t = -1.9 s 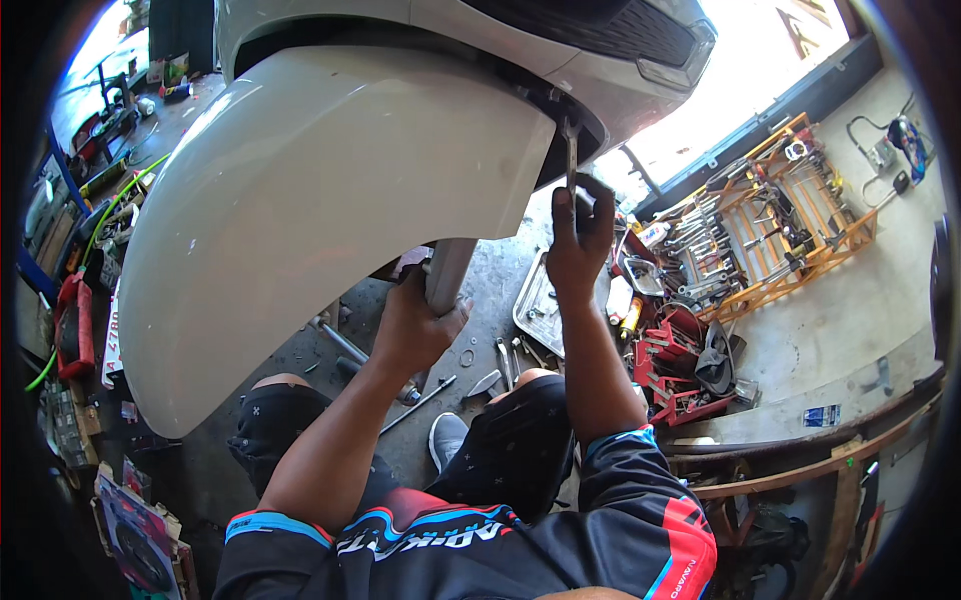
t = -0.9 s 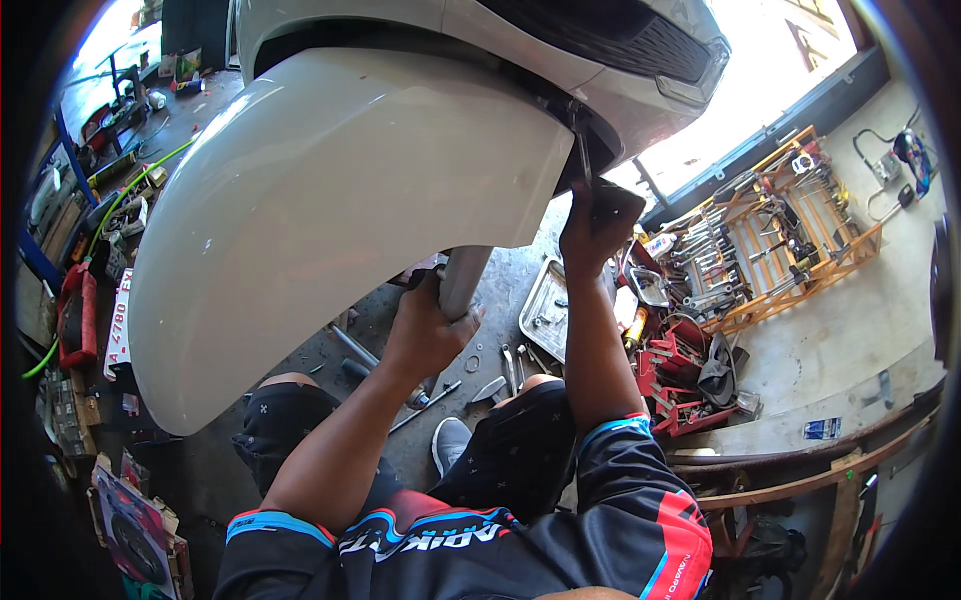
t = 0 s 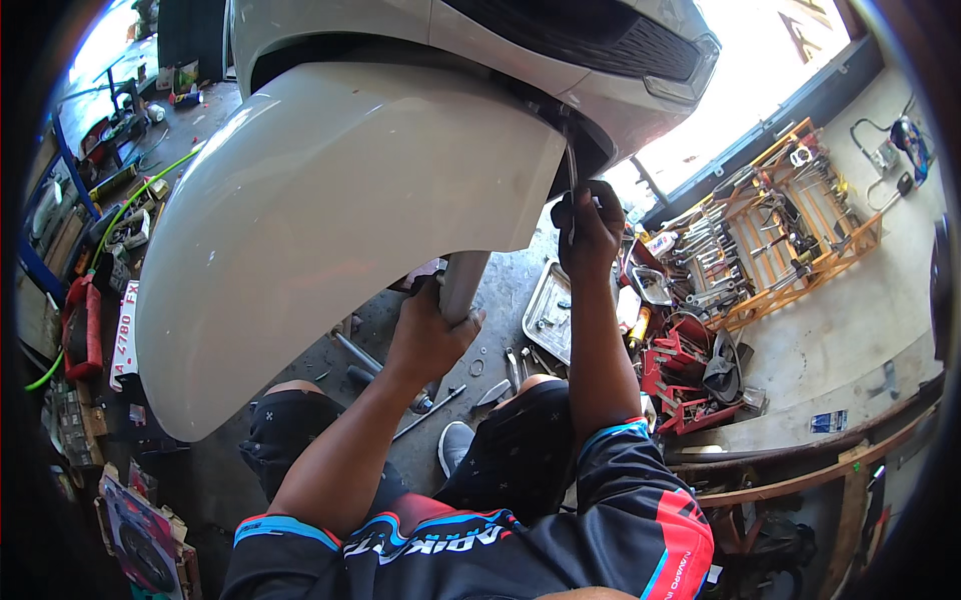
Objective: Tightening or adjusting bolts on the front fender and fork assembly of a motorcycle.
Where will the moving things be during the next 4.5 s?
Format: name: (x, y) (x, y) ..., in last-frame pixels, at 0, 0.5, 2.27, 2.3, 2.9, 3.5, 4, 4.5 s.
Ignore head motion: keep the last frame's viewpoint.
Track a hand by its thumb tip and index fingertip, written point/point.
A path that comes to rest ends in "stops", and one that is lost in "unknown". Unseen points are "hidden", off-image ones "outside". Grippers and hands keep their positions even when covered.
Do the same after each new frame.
open-end steel wrench: (572, 177) (563, 155) (554, 157) (553, 157) (549, 159) (550, 244) hidden hidden
left hand: (481, 316)/(451, 293) (469, 315)/(440, 294) (458, 312)/(442, 300) (457, 312)/(441, 299) (459, 306)/(442, 295) (468, 317)/(443, 290) (438, 272)/(407, 252) (434, 269)/(408, 261)
right hand: (586, 190)/(576, 187) (571, 180)/(566, 167) (557, 185)/(563, 172) (554, 183)/(562, 170) (543, 183)/(560, 159) (557, 278)/(558, 272) (485, 451)/(484, 450) (513, 401)/(513, 394)

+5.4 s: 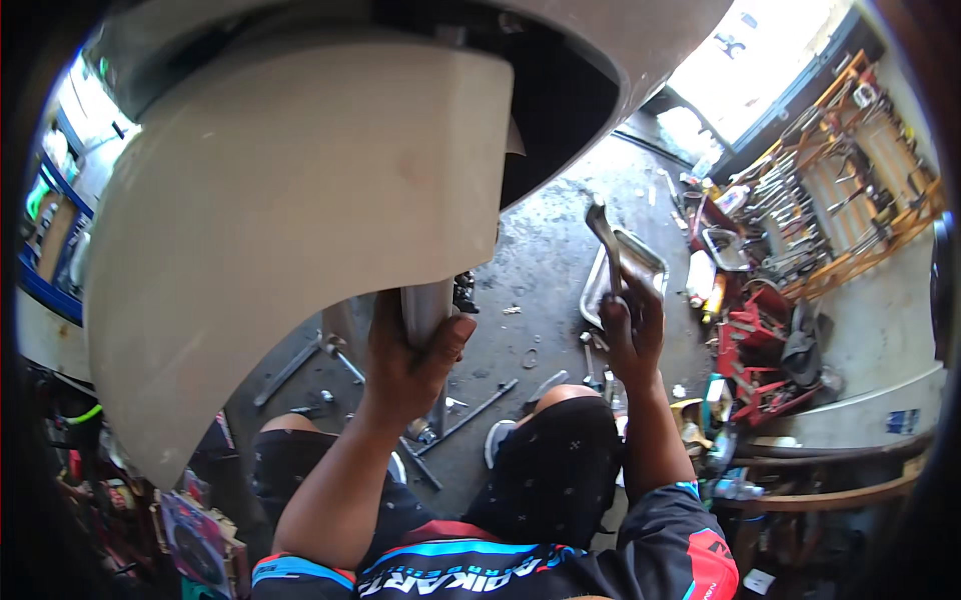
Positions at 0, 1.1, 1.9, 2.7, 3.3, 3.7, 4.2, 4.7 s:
long offset ring wrench: (613, 262) (628, 113) (625, 113) (580, 192) (601, 156) (623, 124) (614, 120) (601, 155)
left hand: (459, 318)/(422, 273) (491, 321)/(446, 266) (495, 321)/(440, 251) (496, 312)/(438, 248) (492, 314)/(444, 255) (490, 315)/(447, 257) (489, 312)/(442, 258) (491, 305)/(439, 246)
right hand: (611, 302)/(618, 272) (622, 159)/(626, 116) (609, 164)/(632, 113) (597, 224)/(553, 230) (597, 213)/(580, 215) (620, 164)/(614, 154) (615, 150)/(606, 160) (589, 214)/(566, 239)

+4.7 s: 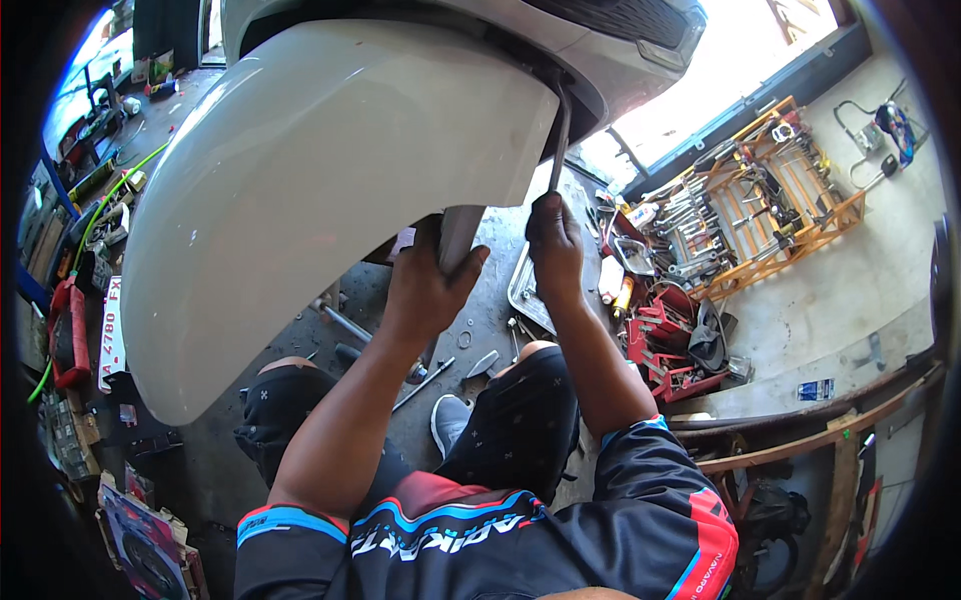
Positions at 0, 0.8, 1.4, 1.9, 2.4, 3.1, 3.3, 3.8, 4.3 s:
long offset ring wrench: (560, 157) (568, 141) (574, 140) (569, 129) (576, 128) (559, 128) (553, 128) (557, 126) (472, 206)
left hand: (482, 252)/(439, 209) (483, 257)/(440, 215) (481, 252)/(437, 212) (478, 251)/(434, 204) (433, 267)/(392, 237) (342, 312)/(342, 318) (339, 312)/(341, 315) (339, 312)/(337, 315) (335, 308)/(339, 307)
right hand: (552, 194)/(530, 213) (559, 175)/(548, 181) (570, 162)/(569, 156) (563, 155)/(561, 153) (567, 151)/(563, 150) (570, 143)/(565, 116) (549, 155)/(554, 144) (560, 148)/(552, 173) (461, 210)/(445, 230)

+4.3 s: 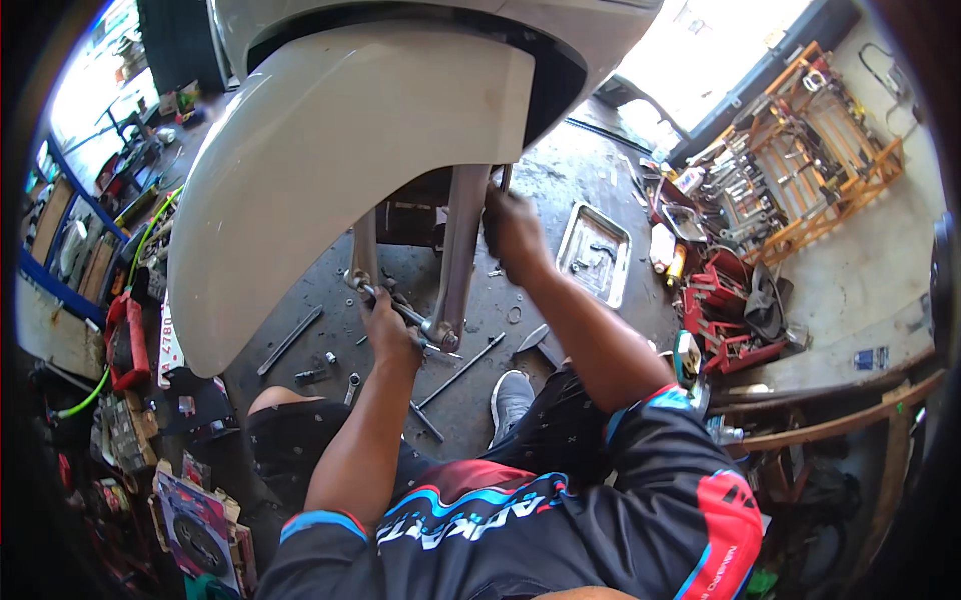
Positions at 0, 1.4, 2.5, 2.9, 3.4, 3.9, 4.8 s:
long offset ring wrench: (505, 177) (591, 92) (565, 102) (555, 111) (556, 114) (551, 109) (544, 117)
left hand: (382, 285)/(386, 285) (437, 216)/(437, 203) (451, 200)/(460, 194) (458, 199)/(478, 200) (450, 197)/(471, 201) (451, 198)/(470, 203) (443, 197)/(464, 195)
right hand: (493, 182)/(481, 203) (594, 118)/(588, 121) (574, 133)/(563, 161) (563, 153)/(540, 184) (564, 155)/(550, 161) (552, 139)/(546, 150) (551, 162)/(525, 184)

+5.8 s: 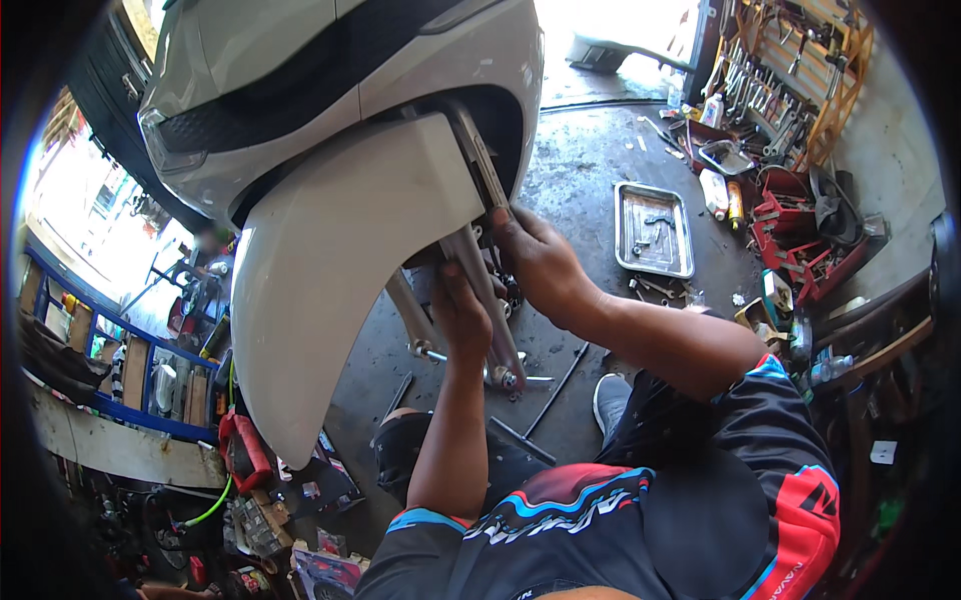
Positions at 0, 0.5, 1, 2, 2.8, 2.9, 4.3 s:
long offset ring wrench: (483, 162) (509, 125) (500, 134) (515, 116) (520, 109) (520, 109) (512, 125)
right hand: (500, 209)/(485, 234) (526, 153)/(526, 157) (520, 165)/(519, 175) (532, 137)/(535, 141) (535, 125)/(539, 127) (534, 126)/(538, 128) (526, 147)/(527, 147)

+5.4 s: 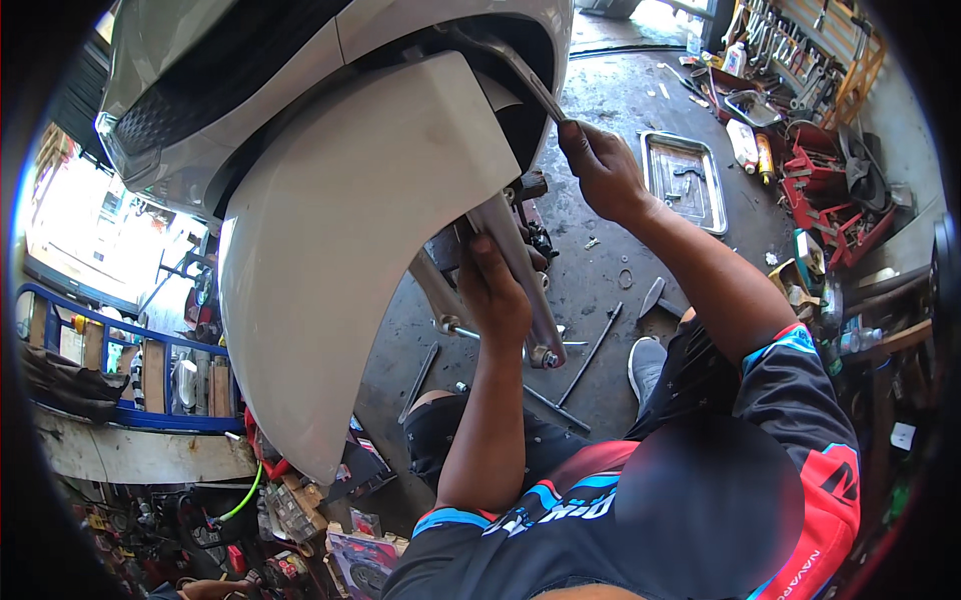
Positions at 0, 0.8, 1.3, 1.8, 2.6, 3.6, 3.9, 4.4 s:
long offset ring wrench: (535, 85) (531, 80) (530, 102) (552, 53) (550, 57) (563, 58) (556, 65) (537, 101)
left hand: (473, 237)/(510, 231) (474, 232)/(512, 225) (483, 229)/(508, 216) (491, 230)/(507, 212) (489, 226)/(515, 215) (497, 226)/(510, 205) (494, 223)/(500, 196) (489, 226)/(500, 197)
right hand: (562, 122)/(559, 145) (554, 117)/(555, 123) (552, 166)/(539, 185) (576, 93)/(588, 121) (572, 98)/(579, 116) (578, 106)/(588, 142) (575, 115)/(584, 156) (567, 160)/(561, 208)

